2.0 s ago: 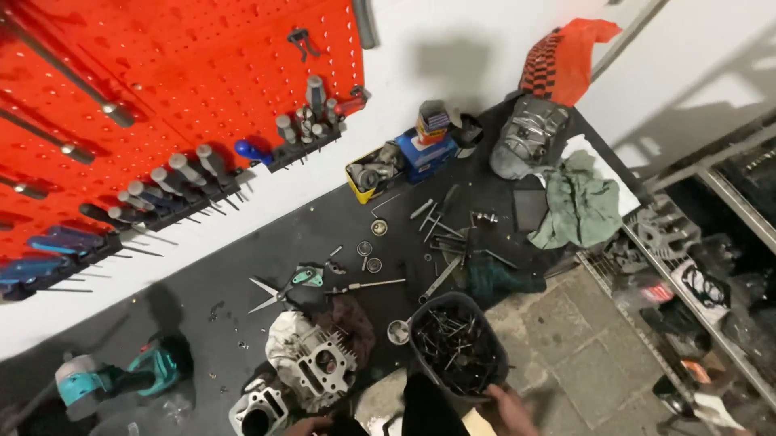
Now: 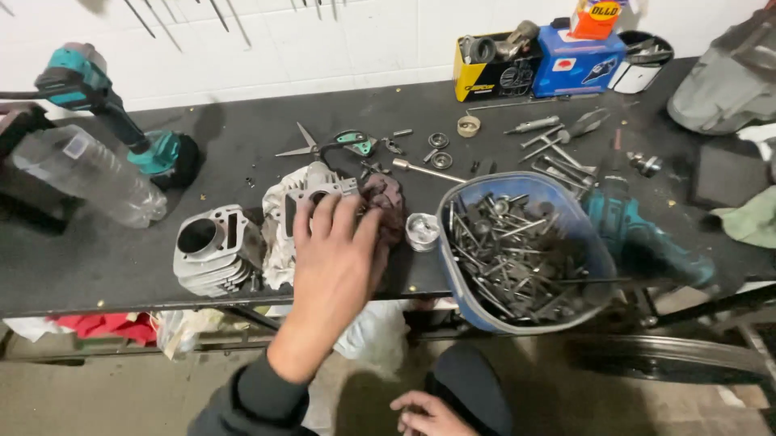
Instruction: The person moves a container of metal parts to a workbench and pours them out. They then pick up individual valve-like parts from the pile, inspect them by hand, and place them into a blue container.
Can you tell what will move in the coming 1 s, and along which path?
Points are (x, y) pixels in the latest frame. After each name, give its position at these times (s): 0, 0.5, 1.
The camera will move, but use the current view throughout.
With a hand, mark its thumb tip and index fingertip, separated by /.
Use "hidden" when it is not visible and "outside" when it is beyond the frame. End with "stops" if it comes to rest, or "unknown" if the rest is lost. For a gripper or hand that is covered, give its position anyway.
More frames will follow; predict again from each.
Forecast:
left hand: (385, 260)/(381, 225) (380, 221)/(373, 209) (385, 285)/(376, 276)

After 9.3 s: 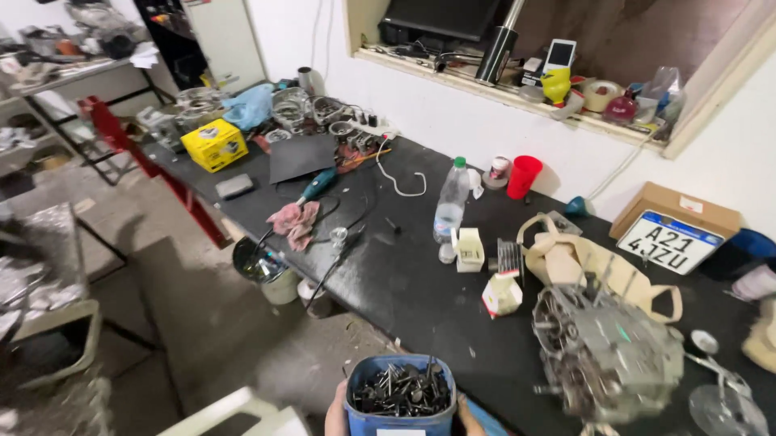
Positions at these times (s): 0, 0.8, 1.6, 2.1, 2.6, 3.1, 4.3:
blue plastic container: (400, 400) (396, 301) (390, 286) (390, 286) (390, 282) (394, 280) (397, 266)
bunch of metal engine valves: (400, 390) (394, 273) (393, 251) stops
clear water bottle with green cap: (451, 203) (451, 203) (451, 203) (451, 203) (451, 203) (440, 192) (442, 164)
small silver piston: (446, 253) (446, 253) (446, 253) (437, 248) (445, 234) hidden (450, 224)
small open white carton: (468, 249) (468, 249) (468, 249) (468, 249) (477, 229) stops
left hand: (341, 385)/(355, 373) (366, 272)/(363, 290) (359, 258)/(363, 264) (358, 260)/(362, 265) (359, 258)/(362, 261) (364, 258)/(367, 261) (367, 241)/(368, 258)
right hand: (459, 418)/(430, 417) (445, 297)/(432, 308) (437, 252)/(431, 246) (430, 241)/(437, 230) (436, 230)/(445, 216) (434, 221)/(453, 199) (404, 274)/(431, 252)

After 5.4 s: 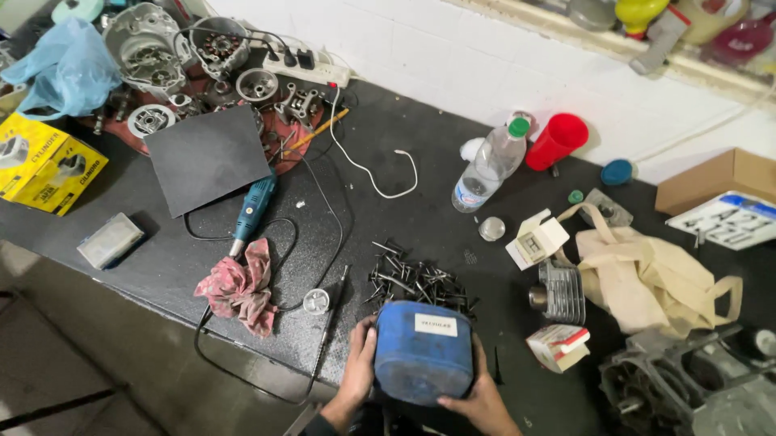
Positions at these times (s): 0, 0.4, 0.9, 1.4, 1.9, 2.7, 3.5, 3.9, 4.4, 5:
blue plastic container: (423, 352) (423, 351) (427, 348) outside outside outside outside outside stops
left hand: (372, 329)/(375, 317) (371, 325)/(375, 315) (373, 318)/(378, 306) (346, 396)/(359, 379) outside/(348, 420) outside (369, 434)/(371, 419) outside/(339, 424) outside outside
right hand: (440, 397)/(470, 330) (437, 396)/(470, 332) (442, 390)/(481, 329) outside/(477, 419) outside outside outside outside outside outside

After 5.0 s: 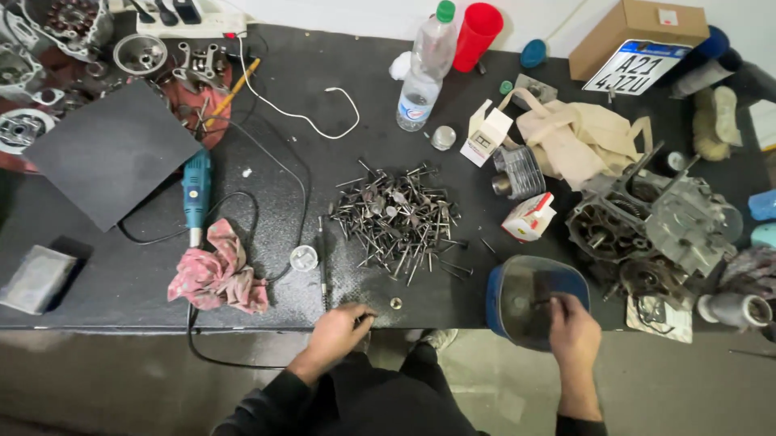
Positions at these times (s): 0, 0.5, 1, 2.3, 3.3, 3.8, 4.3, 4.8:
metal engine valve: (543, 302) hidden hidden (539, 284) stops
metal engine valve: hidden hidden hidden hidden hidden (408, 300) (558, 307) (557, 306)
left hand: (373, 322)/(374, 315) (369, 324)/(369, 318) (373, 321)/(374, 316) (381, 300)/(380, 268) (371, 270)/(364, 262) (396, 315)/(396, 311) (372, 260)/(375, 250) (358, 244)/(359, 241)
right hand: (559, 299)/(561, 294) (441, 281)/(449, 263) (426, 303)/(428, 292) (398, 270)/(398, 272) (543, 304)/(554, 296) (418, 311)/(412, 299) (554, 309)/(560, 303) (485, 319)/(485, 308)

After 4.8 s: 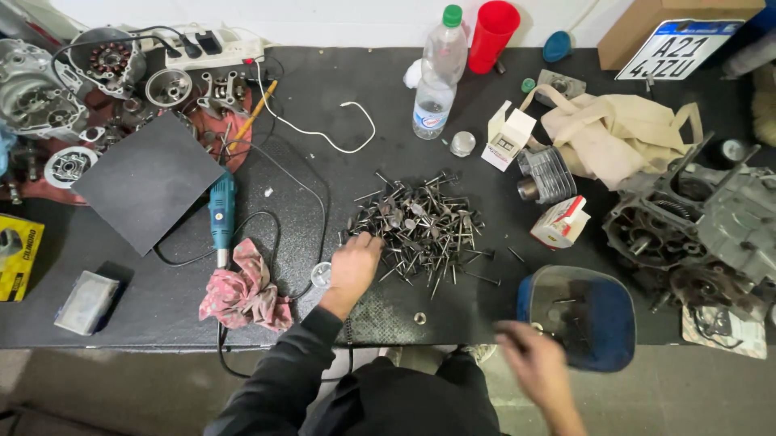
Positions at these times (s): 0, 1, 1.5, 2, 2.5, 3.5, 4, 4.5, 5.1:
metal engine valve: hidden (388, 302) (389, 312) (398, 311) (389, 303) (391, 308) (420, 317) (431, 318) (435, 317)
metal engine valve: hidden (463, 328) (507, 322) (479, 331) (474, 334) (474, 317) (481, 315) (469, 321) (475, 335)
left hand: (376, 252)/(377, 250) (393, 303)/(390, 295) (397, 314)/(396, 305) (403, 315)/(405, 309) (390, 307)/(392, 304) (394, 315)/(396, 310) (424, 330)/(423, 304) (454, 324)/(455, 316) (452, 324)/(457, 316)
right hand: (507, 334)/(508, 322) (456, 326)/(458, 316) (494, 319)/(495, 305) (472, 333)/(472, 319) (468, 334)/(468, 324) (482, 314)/(475, 316) (495, 311)/(486, 312) (483, 306)/(468, 306) (489, 335)/(491, 326)

